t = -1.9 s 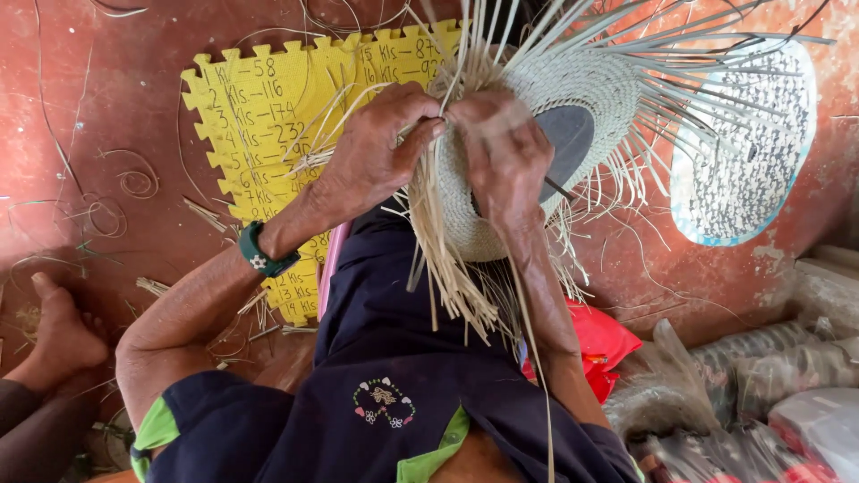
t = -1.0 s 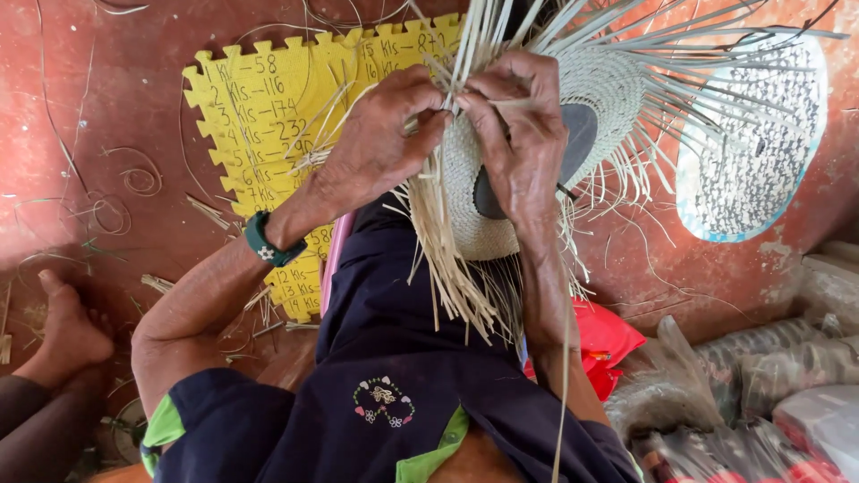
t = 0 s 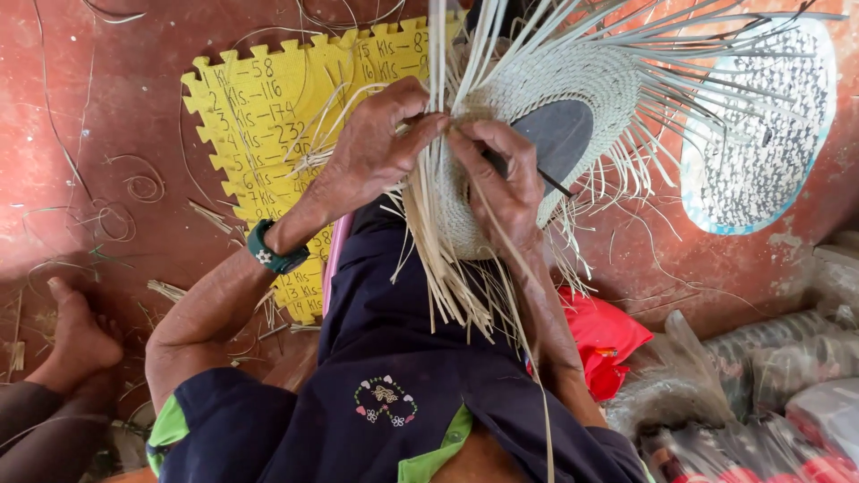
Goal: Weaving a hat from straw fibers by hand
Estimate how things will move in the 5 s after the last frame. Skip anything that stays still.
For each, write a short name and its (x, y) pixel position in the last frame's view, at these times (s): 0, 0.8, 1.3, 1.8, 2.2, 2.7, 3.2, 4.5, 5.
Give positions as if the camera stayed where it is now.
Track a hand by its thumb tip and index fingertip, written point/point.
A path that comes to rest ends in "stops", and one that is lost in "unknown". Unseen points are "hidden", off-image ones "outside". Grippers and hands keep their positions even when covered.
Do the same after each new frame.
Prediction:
left hand: (446, 116)/(424, 136) (445, 117)/(436, 133) (448, 126)/(446, 124) (447, 128)/(435, 120) (448, 108)/(412, 117) (426, 125)/(414, 149) (419, 120)/(412, 147) (417, 131)/(426, 146) (423, 121)/(434, 124)
right hand: (458, 141)/(472, 130) (463, 129)/(473, 123) (474, 142)/(452, 120) (464, 132)/(460, 131) (467, 137)/(464, 114) (445, 130)/(455, 103) (441, 141)/(446, 105) (431, 116)/(432, 102) (444, 132)/(450, 122)

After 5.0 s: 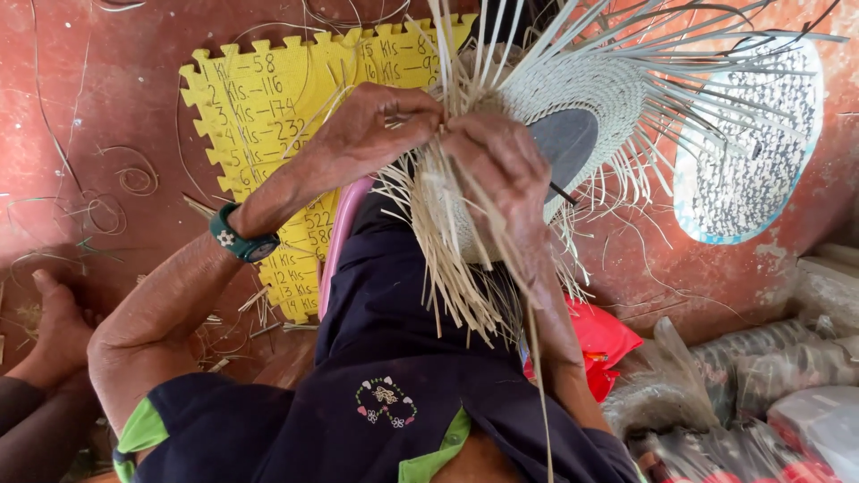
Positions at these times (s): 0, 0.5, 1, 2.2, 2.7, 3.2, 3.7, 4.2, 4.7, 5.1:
partly woven straw hat with dark center disc: (545, 148) (543, 146) (545, 151) (546, 148) (546, 145) (549, 149) (556, 161) (559, 159) (551, 145) (539, 135)
left hand: (435, 124)/(444, 127) (428, 127)/(433, 137) (438, 116)/(440, 127) (454, 121)/(446, 132) (461, 114)/(452, 126) (455, 119)/(454, 125) (455, 122)/(459, 121) (479, 106)/(462, 142) (433, 81)/(433, 120) (425, 78)/(420, 114)
right hand: (454, 136)/(462, 126) (460, 105)/(467, 100) (458, 142)/(458, 123) (470, 128)/(471, 123) (471, 142)/(474, 123) (483, 112)/(485, 95) (466, 119)/(476, 105) (465, 166)/(456, 147) (493, 158)/(476, 124) (482, 151)/(444, 135)

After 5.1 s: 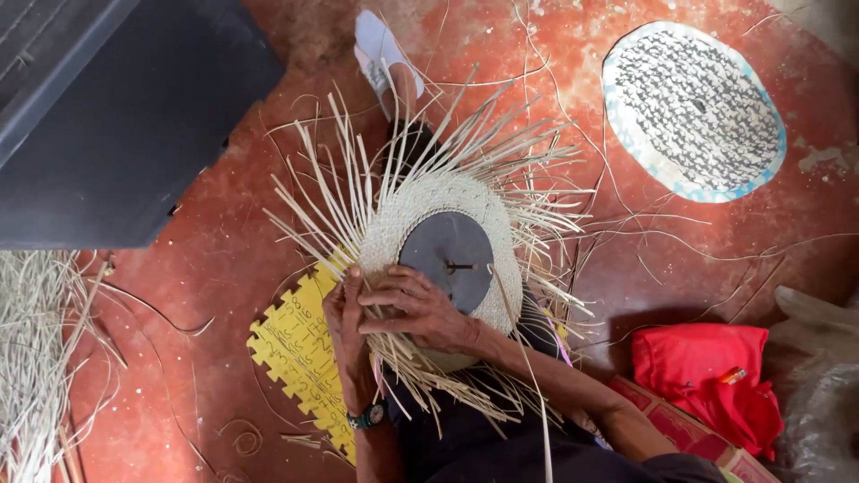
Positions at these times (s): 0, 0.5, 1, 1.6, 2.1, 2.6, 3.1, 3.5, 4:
partly woven straw hat with dark center disc: (440, 263) (439, 256) (427, 255) (430, 258) (424, 258) (428, 258) (425, 258) (422, 259) (429, 260)
left hand: (355, 275)/(368, 295) (373, 270)/(363, 266) (370, 272)/(357, 268) (352, 269)/(354, 274) (348, 274)/(349, 289) (346, 282)/(358, 286) (347, 286)/(354, 295) (351, 278)/(355, 273) (350, 276)/(352, 278)
right hand: (387, 310)/(353, 320) (405, 288)/(389, 275) (370, 267)/(352, 256) (358, 278)/(348, 281) (377, 274)/(363, 258) (348, 268)/(347, 267) (344, 267)/(344, 260) (337, 271)/(330, 258) (357, 254)/(355, 258)

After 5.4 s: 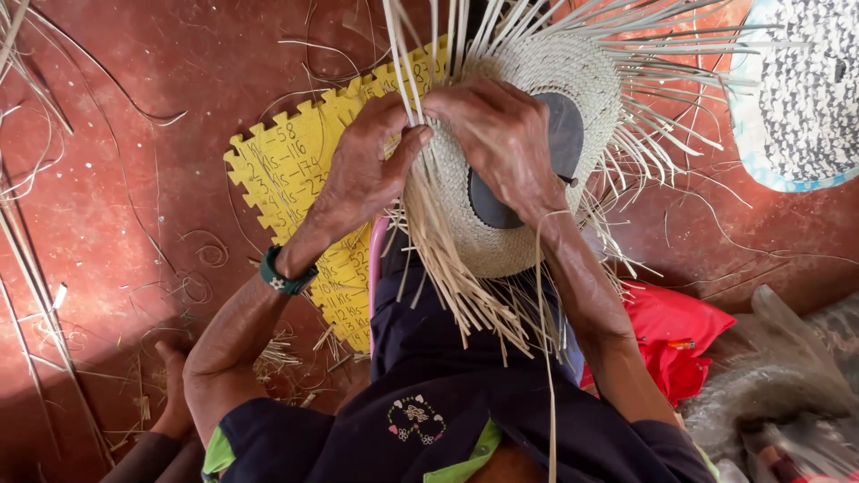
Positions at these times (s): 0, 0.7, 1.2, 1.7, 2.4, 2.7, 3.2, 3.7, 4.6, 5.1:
partly woven straw hat with dark center disc: (523, 156) (528, 153) (528, 154) (526, 155) (528, 154) (522, 147) (516, 163) (516, 155) (497, 164) (520, 157)
left hand: (429, 131)/(429, 122) (435, 122)/(439, 111) (434, 123)/(415, 144) (427, 138)/(421, 141) (442, 144)/(446, 133) (417, 157)/(421, 145) (408, 195)/(400, 201) (408, 181)/(413, 220) (374, 201)/(390, 222) (415, 190)/(412, 171)
right hand: (439, 102)/(435, 108) (446, 86)/(453, 93) (451, 147)/(464, 143) (463, 183)/(452, 180) (568, 173)/(548, 160) (559, 160)/(536, 168) (546, 186)/(527, 189) (534, 180)/(539, 167) (599, 170)/(616, 156) (645, 135)/(631, 160)

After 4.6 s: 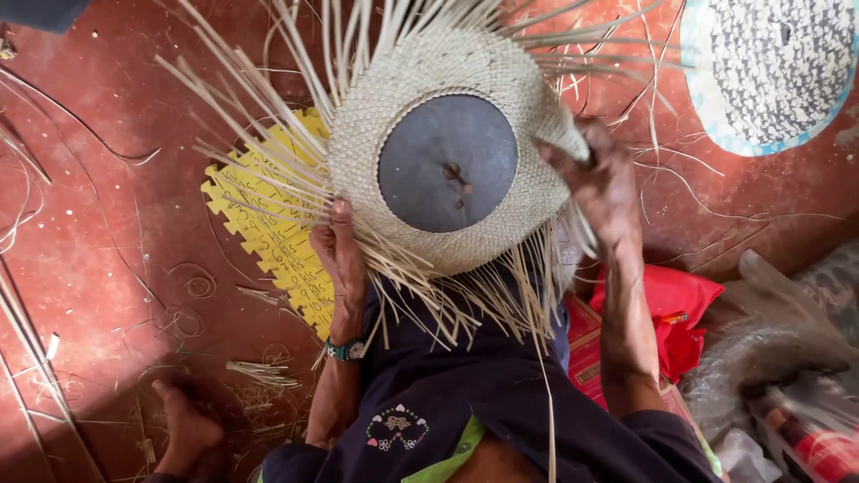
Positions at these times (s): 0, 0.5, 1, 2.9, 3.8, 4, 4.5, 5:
partly woven straw hat with dark center disc: (447, 158) (468, 148) (445, 147) (430, 152) (432, 150) (427, 153) (425, 157) (400, 162)
left hand: (335, 209)/(355, 229) (368, 192)/(364, 174) (353, 193)/(351, 179) (342, 174)/(352, 193) (337, 207)/(338, 201) (325, 208)/(332, 211) (306, 239)/(313, 249) (334, 254)/(339, 259)
right hand: (542, 150)/(556, 135) (583, 113)/(576, 139) (532, 158)/(520, 155) (479, 298)/(467, 310) (367, 174)/(372, 178) (358, 172)/(370, 178) (351, 178)/(365, 182) (328, 223)/(336, 227)

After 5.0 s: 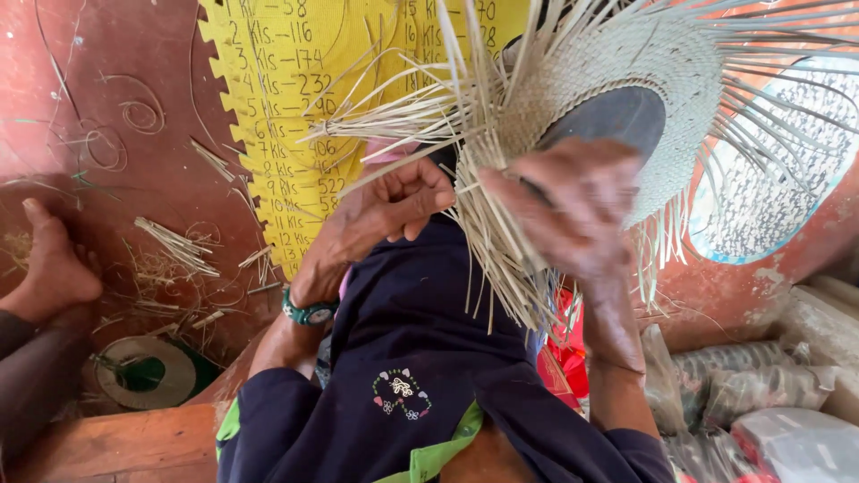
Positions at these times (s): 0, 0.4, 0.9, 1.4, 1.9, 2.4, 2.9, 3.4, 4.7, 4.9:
partly woven straw hat with dark center disc: (597, 142) (597, 142) (597, 142) (597, 142) (597, 142) (598, 143) (616, 145) (588, 143) (602, 144) (611, 142)
single long straw strand: hidden hidden (506, 201) (574, 209) (612, 261) (437, 313) (437, 278) (525, 207) hidden hidden
left hand: (449, 195)/(445, 201) (450, 193)/(455, 189) (478, 231)/(491, 225) (491, 281)/(502, 277) (368, 234)/(393, 243) (314, 112)/(316, 110) (333, 139)/(324, 123) (373, 170)/(370, 160) (313, 177)/(328, 175) (263, 164)/(272, 162)
right hand: (495, 166)/(502, 176) (477, 184)/(450, 183) (551, 159)/(539, 159) (668, 123)/(661, 112) (683, 208)/(720, 153) (410, 290)/(403, 288) (409, 200)/(395, 211) outside (413, 192)/(411, 175) (421, 184)/(416, 168)

